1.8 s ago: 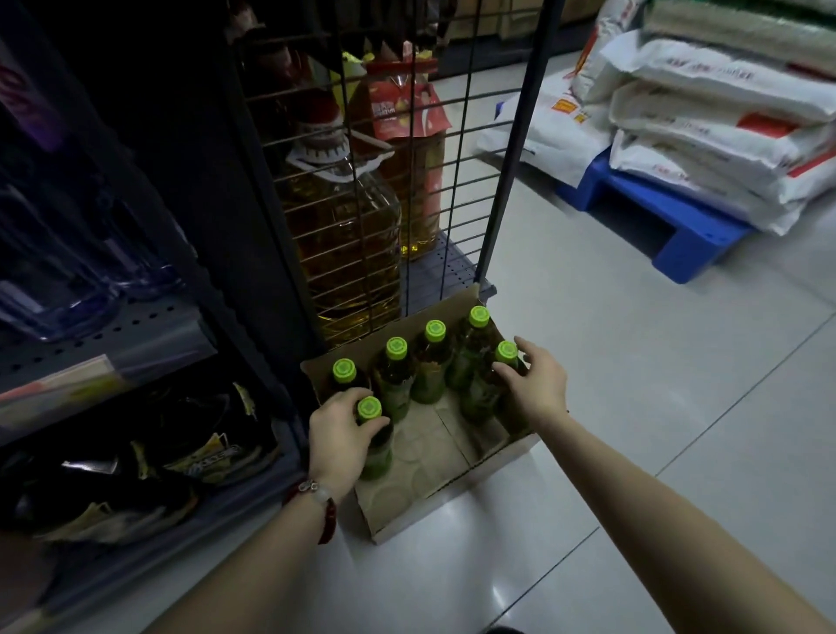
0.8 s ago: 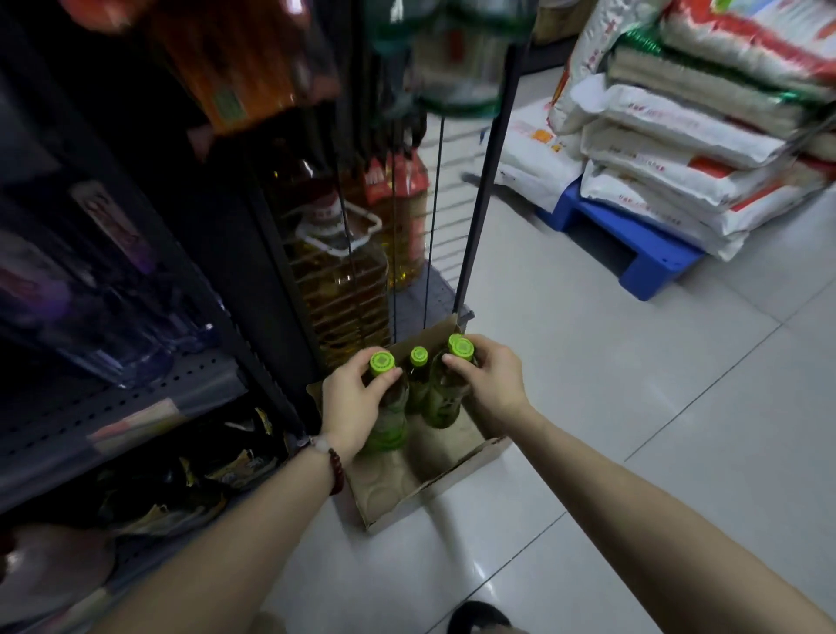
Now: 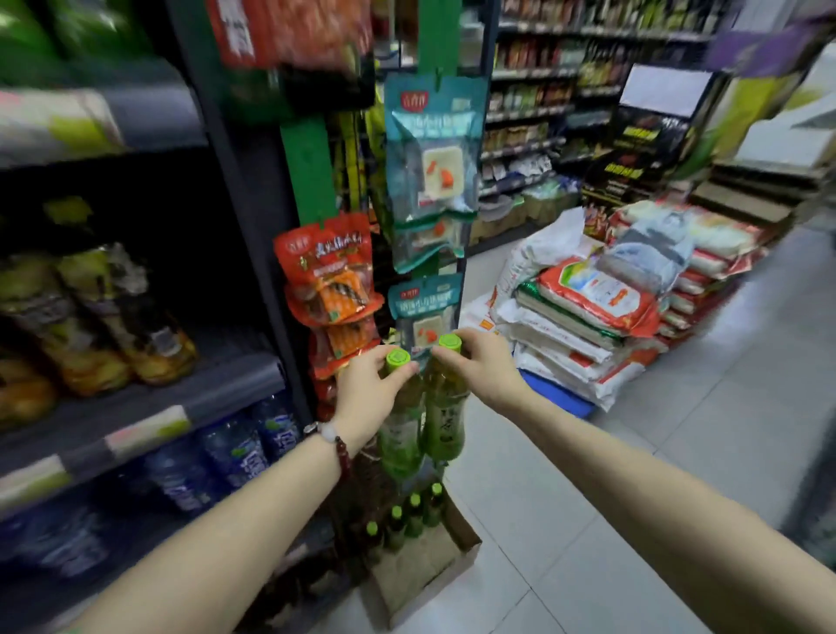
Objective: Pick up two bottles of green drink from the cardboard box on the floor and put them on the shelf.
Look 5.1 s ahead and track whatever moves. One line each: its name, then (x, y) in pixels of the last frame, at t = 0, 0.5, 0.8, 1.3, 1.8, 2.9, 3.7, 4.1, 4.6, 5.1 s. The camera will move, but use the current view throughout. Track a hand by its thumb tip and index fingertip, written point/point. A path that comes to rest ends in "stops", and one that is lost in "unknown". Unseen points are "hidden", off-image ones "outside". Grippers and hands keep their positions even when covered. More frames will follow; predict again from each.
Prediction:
green tea bottle: (400, 418) (320, 316) (246, 266) outside outside outside outside outside outside outside
green tea bottle: (444, 403) (373, 279) (295, 207) outside outside outside outside outside outside outside
left hand: (417, 360)/(412, 354) (303, 167)/(295, 169) (150, 7)/(142, 27) unknown
right hand: (432, 344)/(440, 354) (327, 148)/(365, 193) outside/(274, 60) unknown

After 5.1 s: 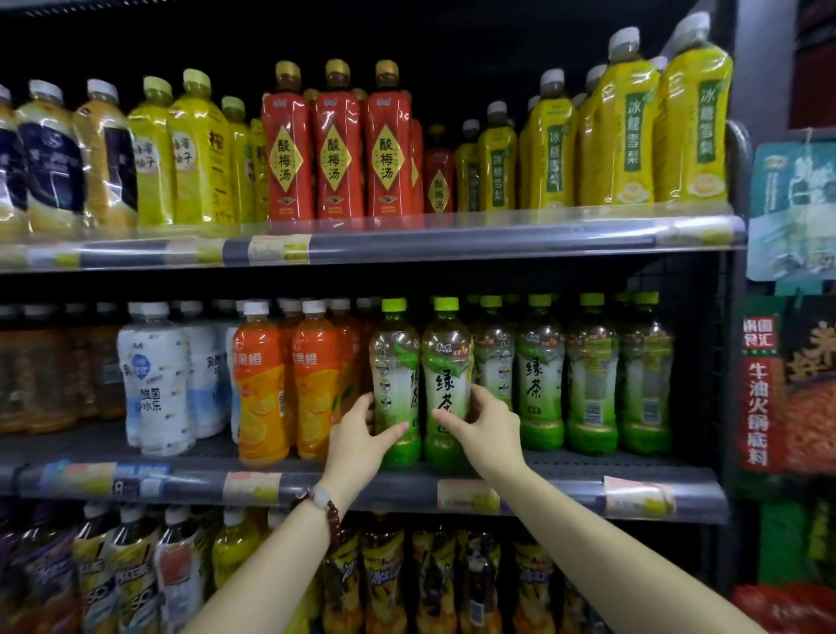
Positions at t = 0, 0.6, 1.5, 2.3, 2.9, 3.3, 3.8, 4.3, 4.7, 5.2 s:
green tea bottle: (447, 384) (438, 365) stops
left hand: (409, 423)/(382, 391) (432, 473)/(422, 434) outside outside outside outside outside outside outside outside
right hand: (430, 409)/(463, 382) (503, 477)/(504, 430) outside outside outside outside outside outside outside outside

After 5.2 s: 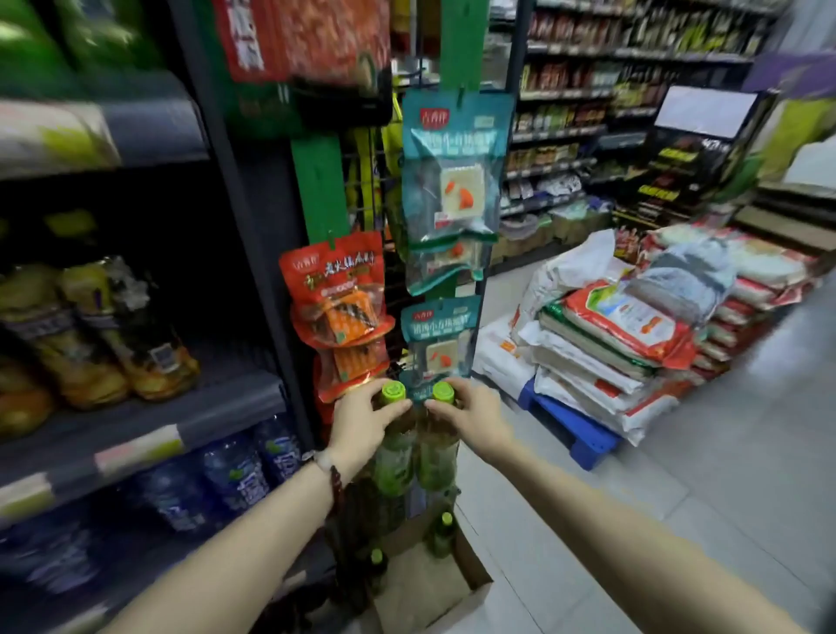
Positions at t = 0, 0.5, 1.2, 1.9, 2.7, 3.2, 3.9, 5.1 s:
green tea bottle: (395, 442) (319, 377) outside outside outside outside outside outside
green tea bottle: (439, 438) (415, 373) (222, 255) outside outside outside outside outside
left hand: (411, 397)/(403, 384) (368, 291)/(364, 281) (36, 49)/(31, 68) unknown
right hand: (423, 399)/(431, 390) (388, 288)/(408, 306) (92, 22)/(166, 103) unknown

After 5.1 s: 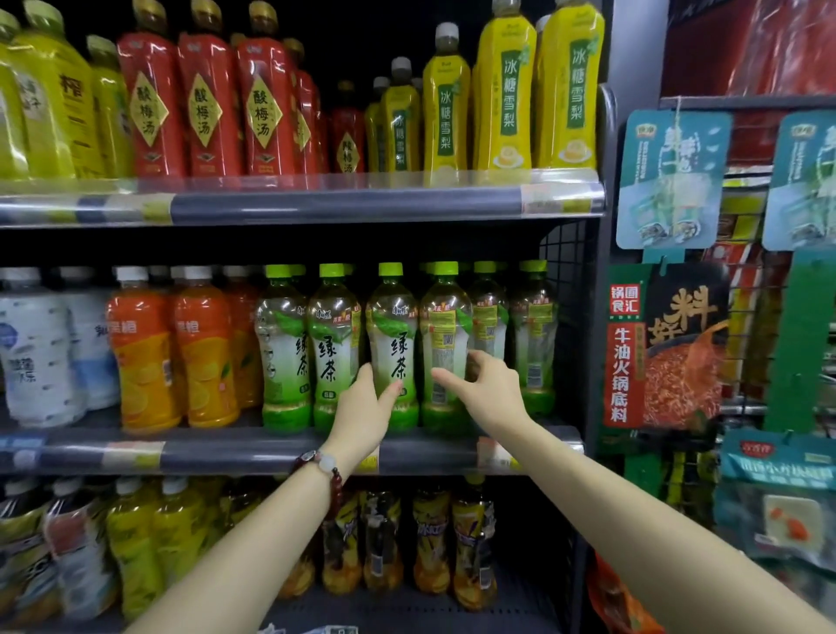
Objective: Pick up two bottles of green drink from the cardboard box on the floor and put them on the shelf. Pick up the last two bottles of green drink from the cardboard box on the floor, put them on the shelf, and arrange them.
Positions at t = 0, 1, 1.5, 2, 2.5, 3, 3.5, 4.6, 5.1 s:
left hand: (401, 377)/(368, 357) (495, 541)/(484, 516) outside outside outside outside outside outside outside
right hand: (432, 366)/(466, 345) (556, 523)/(558, 492) outside outside outside outside outside outside outside

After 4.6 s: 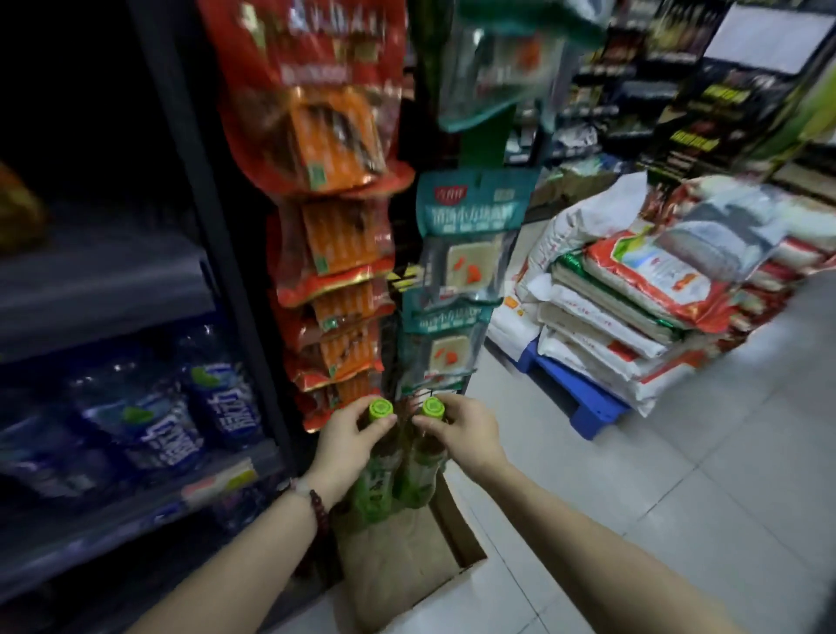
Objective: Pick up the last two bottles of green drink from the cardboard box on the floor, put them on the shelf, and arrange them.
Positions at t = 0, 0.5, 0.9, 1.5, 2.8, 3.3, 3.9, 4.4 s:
green tea bottle: (378, 464) (409, 405) (338, 185) hidden hidden hidden hidden hidden
green tea bottle: (423, 455) (495, 328) (569, 123) hidden hidden hidden hidden hidden
left hand: (393, 414)/(390, 403) (442, 301)/(449, 288) outside unknown
right hand: (410, 416)/(420, 406) (479, 228)/(496, 248) outside unknown

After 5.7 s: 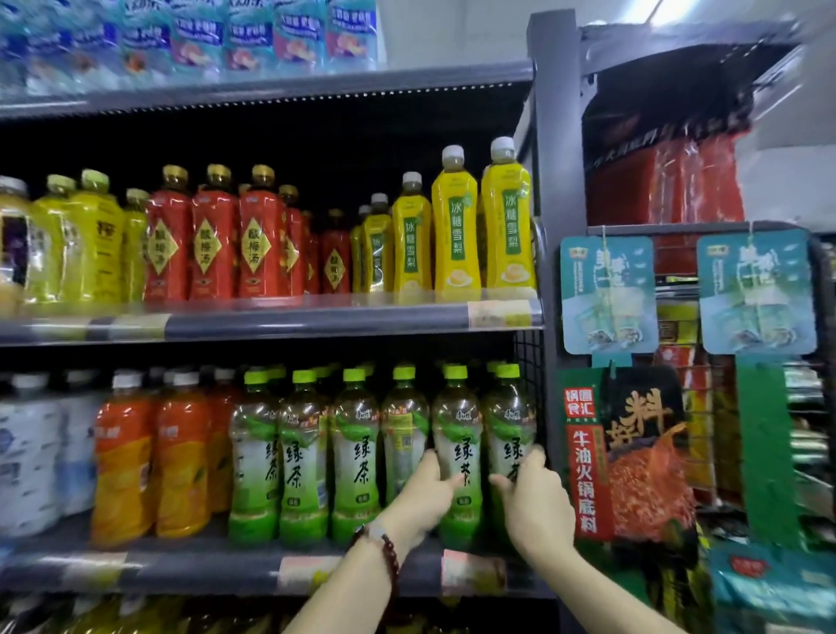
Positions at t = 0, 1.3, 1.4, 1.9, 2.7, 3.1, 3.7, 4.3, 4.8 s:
green tea bottle: (355, 455) (355, 455) (355, 455) (355, 455) (338, 449) stops
green tea bottle: (405, 434) (405, 434) (405, 434) (405, 434) (392, 439) (393, 446) (385, 448) (391, 453) (395, 452)
left hand: (467, 470)/(435, 443) (444, 475)/(436, 465) (437, 479)/(431, 472) (392, 494)/(383, 477) (361, 472)/(334, 457) (356, 476)/(330, 453) (352, 478)/(331, 457) (348, 478)/(330, 449) (346, 477)/(331, 447)
right hand: (497, 471)/(531, 456) (519, 497)/(531, 455) (514, 505)/(522, 472) (474, 504)/(484, 474) (377, 463)/(416, 463) (400, 466)/(421, 467) (384, 471)/(407, 469) (379, 462)/(413, 445) (393, 462)/(425, 449)

